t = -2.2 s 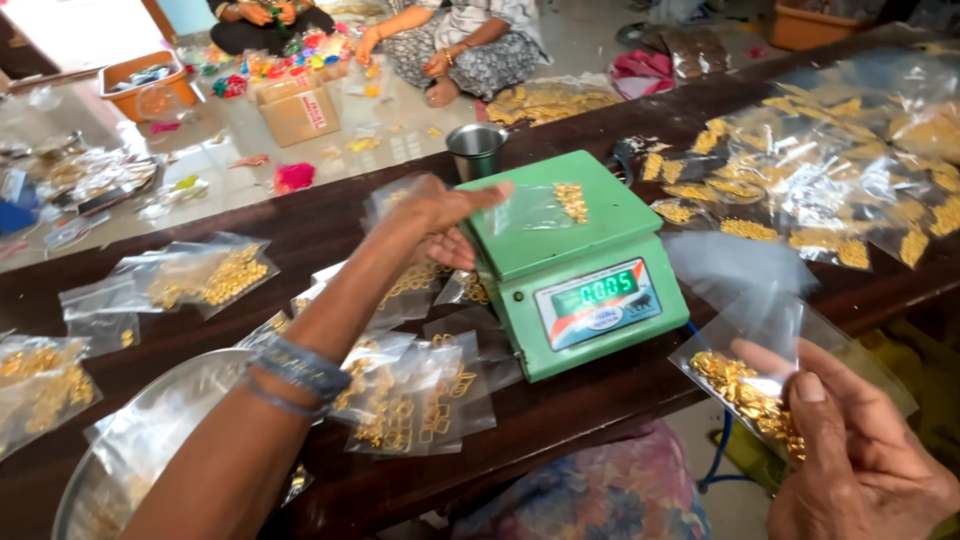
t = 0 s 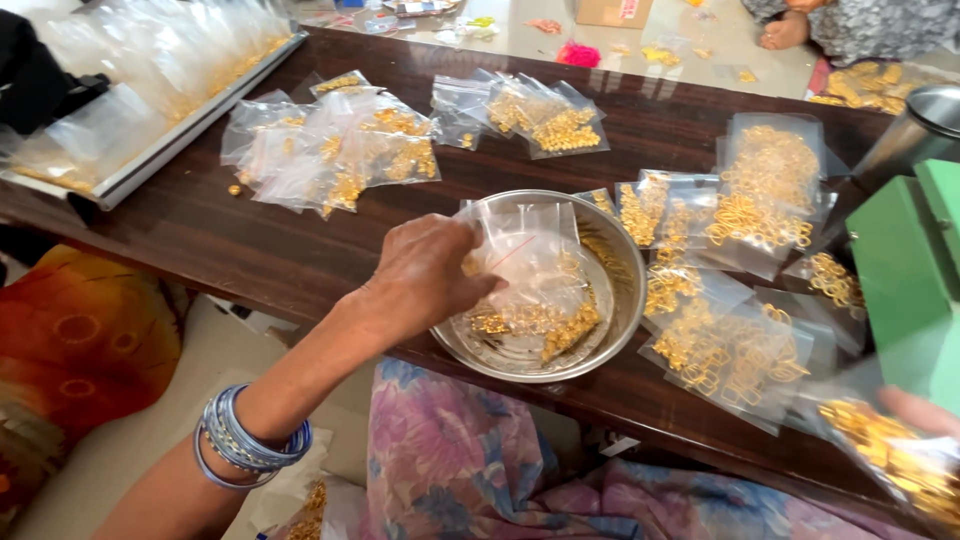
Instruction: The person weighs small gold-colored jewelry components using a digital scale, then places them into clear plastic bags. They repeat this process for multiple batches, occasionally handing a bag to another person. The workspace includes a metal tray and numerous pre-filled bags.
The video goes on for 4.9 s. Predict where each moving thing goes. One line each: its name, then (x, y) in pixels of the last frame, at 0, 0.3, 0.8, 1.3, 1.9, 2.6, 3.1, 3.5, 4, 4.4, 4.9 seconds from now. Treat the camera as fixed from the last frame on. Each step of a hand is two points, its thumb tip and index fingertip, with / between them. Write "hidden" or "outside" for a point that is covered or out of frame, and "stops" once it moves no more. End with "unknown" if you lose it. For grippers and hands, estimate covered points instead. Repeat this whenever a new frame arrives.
clear bag of gold tube beads: (514, 282) (511, 284) (494, 295) (467, 268) (473, 195) (559, 246) (583, 281) (584, 301) (541, 311) (558, 295) (521, 312)
clear zip bag of chunky gold pieces: (888, 442) (685, 358) (510, 323) (501, 313) (501, 323) (501, 323) (501, 323) (501, 323) hidden hidden hidden
left hand: (496, 290)/(464, 262) (495, 278)/(484, 244) (485, 274)/(461, 268) (490, 242)/(456, 235) (450, 135)/(430, 154) (552, 175)/(520, 187) (585, 201)/(536, 206) (604, 221)/(559, 225) (548, 273)/(518, 261) (507, 337)/(471, 276) (234, 396)/(190, 351)
right hand: (939, 435)/(923, 410) (750, 344)/(732, 304) (546, 328)/(523, 302) (575, 274)/(568, 248) (575, 260)/(574, 240) (644, 284)/(618, 279) (707, 308)/(669, 311) (704, 335)/(671, 315) (585, 281)/(594, 273) (591, 287)/(593, 275) (584, 283)/(577, 269)

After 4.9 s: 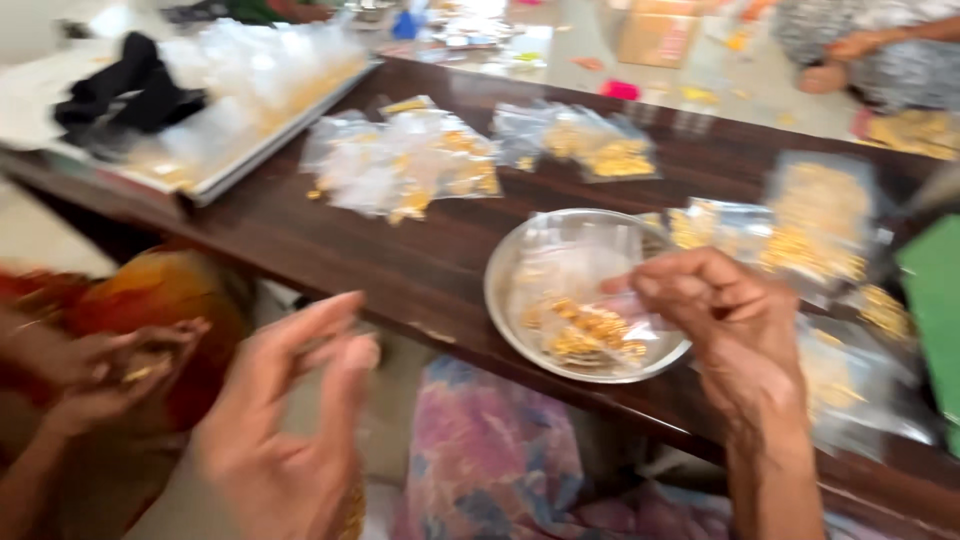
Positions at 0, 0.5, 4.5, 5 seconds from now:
clear bag of gold tube beads: (593, 305) (756, 310) (555, 316) (555, 316)
clear bag of dense gold components: (690, 228) hidden hidden (630, 244)
left hand: (370, 343)/(337, 304) (816, 292)/(784, 302) (697, 250)/(692, 231) (678, 222)/(701, 193)
right hand: (654, 281)/(647, 269) outside unknown

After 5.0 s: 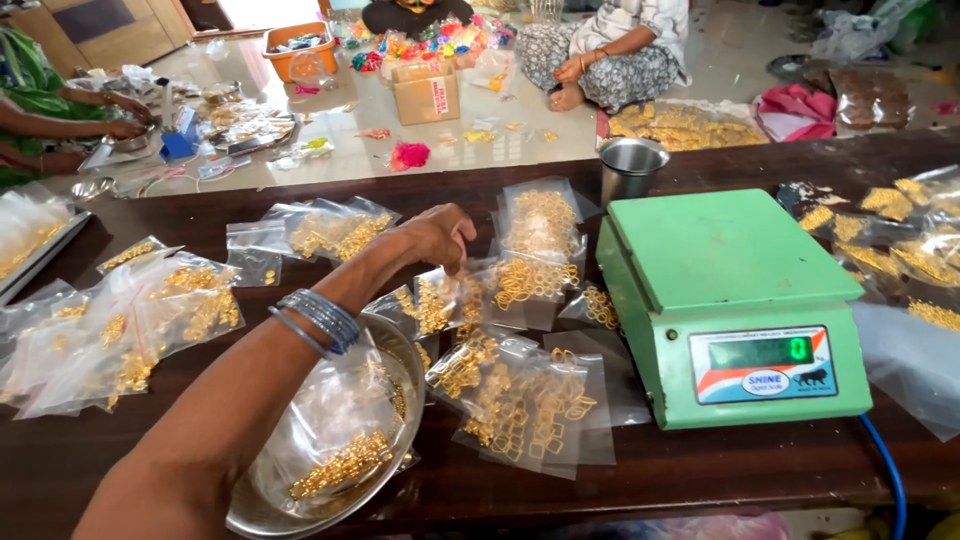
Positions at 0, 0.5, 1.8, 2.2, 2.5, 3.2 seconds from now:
clear bag of dense gold components: (432, 300) (424, 304) (428, 289) (429, 293) (435, 290) (415, 257)
left hand: (453, 271)/(467, 238) (436, 273)/(438, 267) (415, 274)/(412, 264) (414, 269)/(414, 259) (407, 268)/(407, 259) (379, 238)/(385, 228)

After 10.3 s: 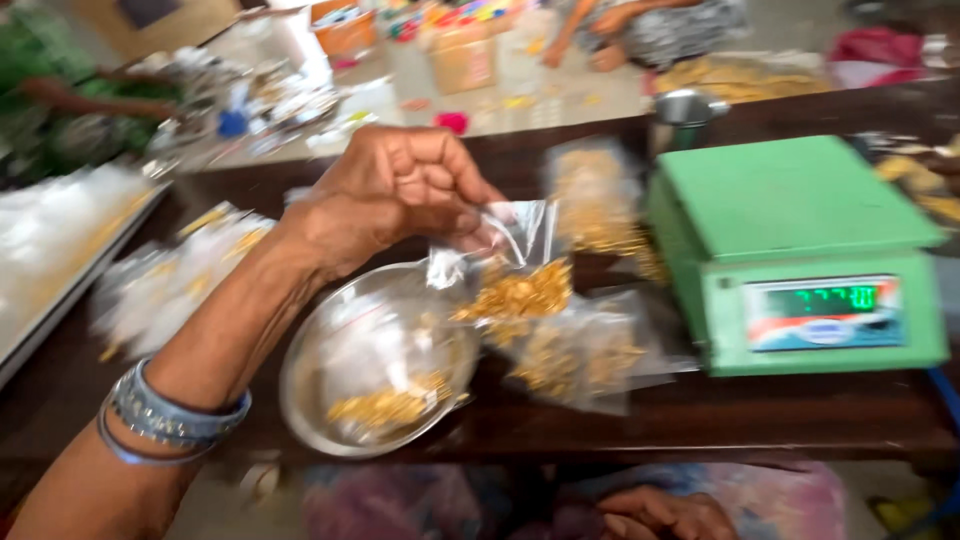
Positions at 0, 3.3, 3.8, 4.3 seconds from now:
clear bag of gold links: hidden (719, 229) (719, 229) (667, 230)
left hand: (457, 230)/(473, 210) (649, 173)/(615, 230) (643, 138)/(615, 214) (621, 191)/(620, 195)
right hand: (607, 524)/(604, 511) outside unknown

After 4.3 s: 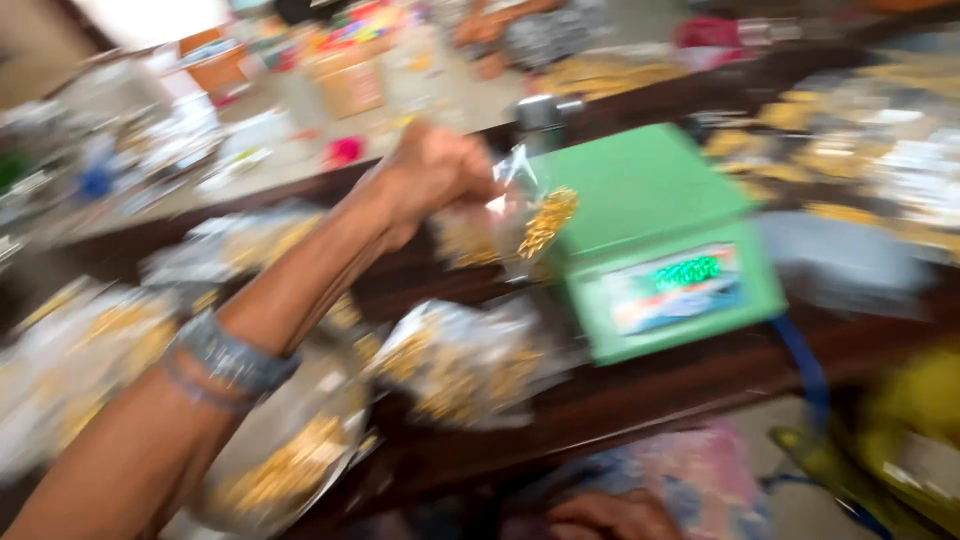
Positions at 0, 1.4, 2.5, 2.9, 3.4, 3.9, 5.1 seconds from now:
clear bag of gold links: (533, 213) (206, 445) stops
clear bag with a few gold beads: hidden (318, 319) (348, 317) (359, 315) (342, 282) (353, 312) (519, 195)
left hand: (491, 184)/(490, 188) (110, 413)/(66, 435) (317, 329)/(296, 308) (324, 313)/(315, 297) (323, 251)/(349, 239) (338, 271)/(364, 258) (512, 173)/(503, 158)
right hand: outside/(562, 517) (269, 518)/(269, 472) (322, 483)/(309, 440) (363, 464)/(340, 429) (437, 346)/(440, 309) (410, 330)/(411, 327) (443, 413)/(420, 429)

